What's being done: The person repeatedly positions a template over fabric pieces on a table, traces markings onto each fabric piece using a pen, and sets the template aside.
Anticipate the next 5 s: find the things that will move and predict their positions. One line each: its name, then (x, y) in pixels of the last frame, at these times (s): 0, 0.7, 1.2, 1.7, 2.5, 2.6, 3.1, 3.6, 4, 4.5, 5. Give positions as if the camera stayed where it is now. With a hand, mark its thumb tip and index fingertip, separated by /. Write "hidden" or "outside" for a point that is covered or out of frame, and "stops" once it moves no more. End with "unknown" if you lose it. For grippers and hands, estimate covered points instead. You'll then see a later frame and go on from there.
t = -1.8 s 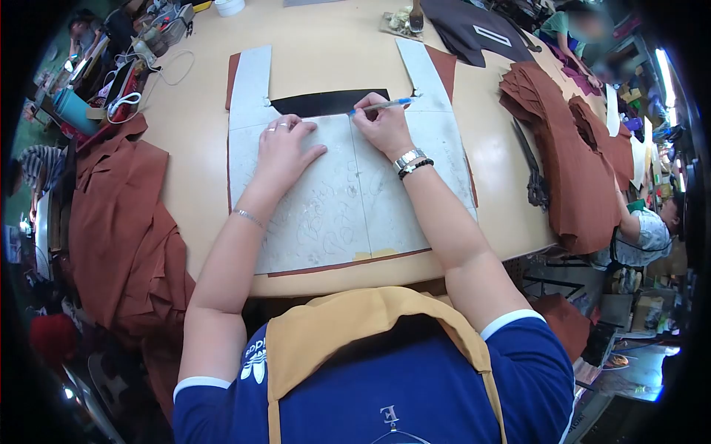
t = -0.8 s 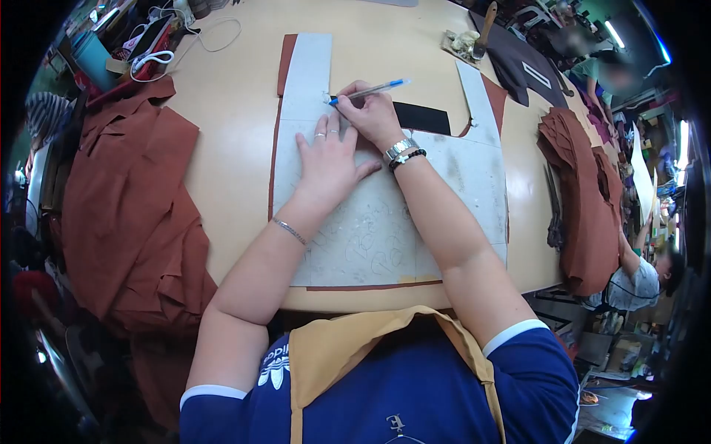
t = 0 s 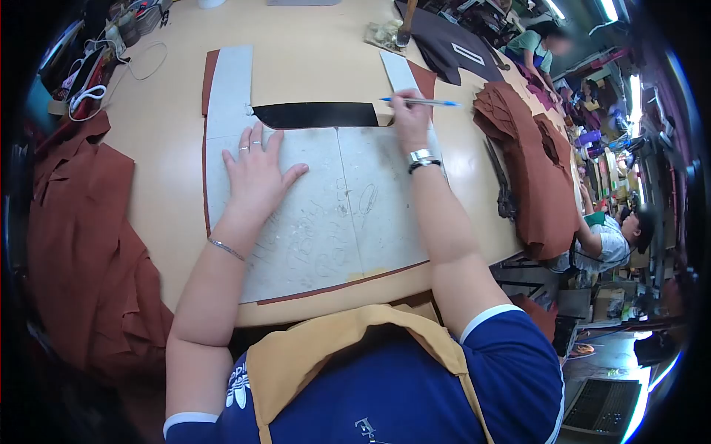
blue ballpoint pen: (419, 101) (433, 110) (438, 169) (490, 218) (459, 201) (437, 203) (424, 205) stops
pale bag-shaped template: (344, 200) (341, 201) (336, 196) (348, 215) (507, 163) stops
rust-brown fabric bag panel: (424, 80) (424, 80) (424, 80) (424, 80) (310, 162) (260, 172) hidden (181, 423) (170, 418) (180, 423) (179, 416)
left hand: (303, 168)/(275, 131) (301, 168)/(275, 132) (302, 168)/(275, 133) (276, 191)/(235, 157) (183, 153)/(192, 145) (107, 174)/(128, 156) unknown
right hand: (391, 96)/(390, 98) (407, 109)/(408, 111) (435, 148)/(440, 145) (475, 198)/(475, 190) (454, 189)/(465, 169) (425, 195)/(432, 172) (410, 203)/(412, 180) stops

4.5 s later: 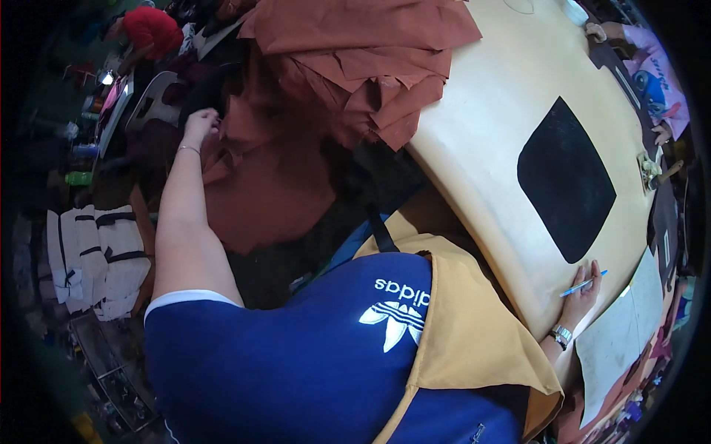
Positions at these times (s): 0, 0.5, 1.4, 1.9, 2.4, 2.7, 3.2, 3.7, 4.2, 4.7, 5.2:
blue ballpoint pen: (583, 284) (584, 283) (583, 283) (586, 285) (565, 228) (555, 233) (624, 333) (687, 237) (658, 306) (563, 319) (565, 375)
rust-brown fabric bag panel: (264, 178) (272, 175) (280, 171) stops
rust-brown fabric bag panel: hidden hidden (371, 14) (431, 10) (479, 90) (482, 100) (532, 190) (609, 152) (634, 142) (541, 183) (530, 193)
left hand: (219, 112)/(216, 117) (236, 121)/(231, 106) (323, 32)/(287, 9) outside (539, 191)/(541, 178) (524, 204)/(531, 199) (513, 155)/(525, 153) (611, 40)/(617, 47) (614, 105)/(626, 108) (496, 169)/(516, 175) (478, 181)/(497, 184)
right hand: (584, 269)/(594, 262) (583, 270)/(594, 263) (583, 272)/(597, 265) (588, 272)/(600, 268) (552, 225)/(571, 213) (539, 230)/(562, 212) (624, 312)/(633, 313) unknown

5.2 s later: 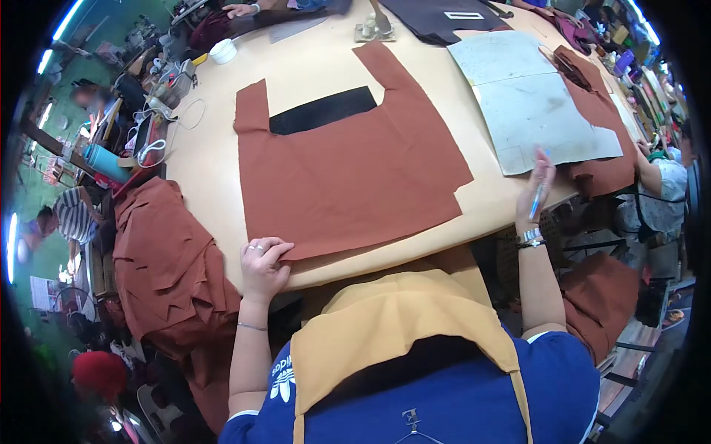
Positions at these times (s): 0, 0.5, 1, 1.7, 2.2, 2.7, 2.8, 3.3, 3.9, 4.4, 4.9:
blue ballpoint pen: (538, 196) (575, 154) (536, 151) (471, 150) (465, 148) (459, 145) (461, 144) (474, 152) (477, 150) (484, 141) (391, 104)
pale bag-shaped template: (527, 102) (521, 87) (384, 66) (349, 180) (351, 180) (353, 177) (352, 178) (353, 181) (344, 180) (350, 182) (352, 181)
rust-brown fabric bag panel: (350, 180) (390, 241) stops
left hand: (282, 261)/(289, 247) (300, 271)/(284, 262) (251, 164)/(280, 153) (255, 205)/(242, 192) (258, 208)/(242, 195) (257, 209)/(241, 195) (256, 209)/(241, 196) (252, 208)/(241, 194) (255, 207)/(244, 195) (270, 183)/(256, 168) (326, 147)/(318, 127)
right hand: (534, 162)/(538, 153) (558, 117)/(556, 116) outside (441, 142)/(448, 129) (440, 153)/(453, 133) (438, 150)/(449, 133) (442, 147)/(451, 132) (450, 147)/(455, 135) (450, 146)/(455, 134) (455, 121)/(453, 120) (368, 109)/(367, 106)

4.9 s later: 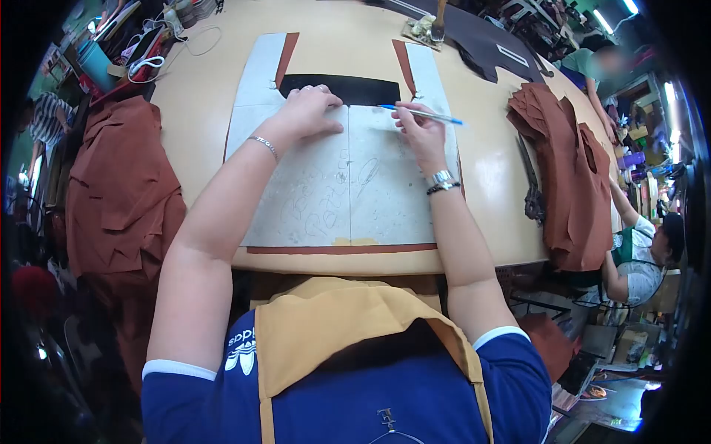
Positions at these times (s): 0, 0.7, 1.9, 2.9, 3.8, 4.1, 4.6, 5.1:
blue ballpoint pen: (422, 114) (384, 104) (308, 73) (365, 75) (449, 101) (457, 102) (480, 180) (559, 221)
pale bag-shaped template: (349, 173) (349, 177) (334, 177) (347, 178) (353, 179) (354, 178) (349, 185) (414, 151)
left hand: (337, 129)/(335, 105) (323, 135)/(316, 114) (319, 136)/(289, 94) (319, 137)/(296, 105) (319, 136)/(295, 105) (318, 136)/(296, 105) (319, 155)/(298, 116) (257, 145)/(217, 130)
right hand: (398, 109)/(397, 105) (359, 106)/(363, 106) (284, 83)/(288, 82) (344, 74)/(343, 73) (425, 98)/(427, 100) (436, 95)/(434, 95) (458, 164)/(466, 156) (541, 182)/(541, 171)

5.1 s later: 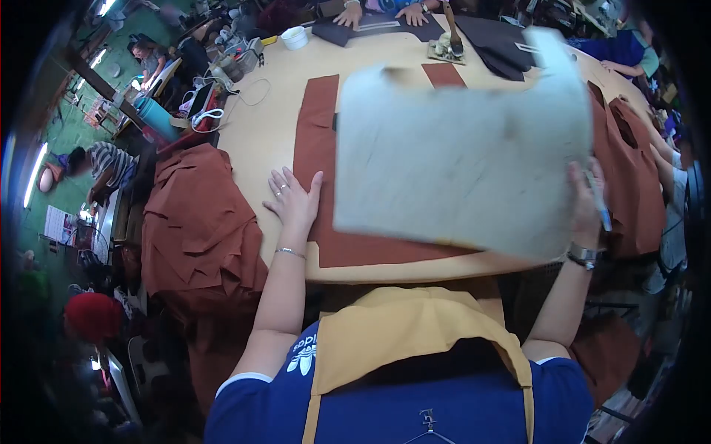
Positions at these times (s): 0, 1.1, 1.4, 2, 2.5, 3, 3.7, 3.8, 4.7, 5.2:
blue ballpoint pen: (598, 200) (502, 181) (502, 180) (502, 181) (500, 182) (510, 183) (439, 227) (452, 222) (502, 176) (521, 157)
pale bag-shaped template: (461, 164) (577, 147) stops
rust-brown fabric bag panel: (333, 239) (192, 292) (215, 368) (244, 367) stops
rust-brown fabric bag panel: hidden hidden hidden hidden (190, 216) (190, 207) (326, 205) (320, 212) (380, 155) (409, 130)
left hand: (321, 177)/(283, 168) (129, 336)/(135, 331) (195, 416)/(197, 414) (185, 314)/(170, 309) (188, 261)/(181, 248) (258, 170)/(256, 167) (378, 224)/(385, 216) (371, 218)/(379, 210) unknown
right hand: (572, 165)/(571, 155) (485, 175)/(488, 158) (484, 175)/(488, 157) (487, 174)/(490, 158) (487, 176)/(489, 159) (496, 167)/(493, 157) (423, 226)/(422, 212) (429, 215)/(429, 208) unknown

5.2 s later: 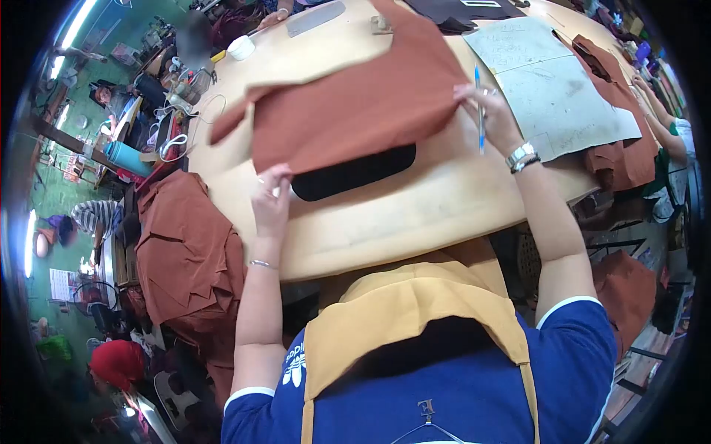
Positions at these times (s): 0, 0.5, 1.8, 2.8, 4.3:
blue ballpoint pen: (480, 109) (481, 180) (479, 143) (501, 141) (500, 142)
rust-brown fabric bag panel: (355, 109) (367, 162) (375, 165) (381, 172) (382, 171)
left hand: (284, 176)/(286, 172) (312, 236)/(309, 233) (296, 159)/(266, 150) (296, 219)/(289, 215) (280, 196)/(274, 201)
right hand: (464, 102)/(460, 95) (471, 187)/(468, 177) (460, 146)/(470, 129) (483, 141)/(491, 137) (483, 139)/(490, 135)

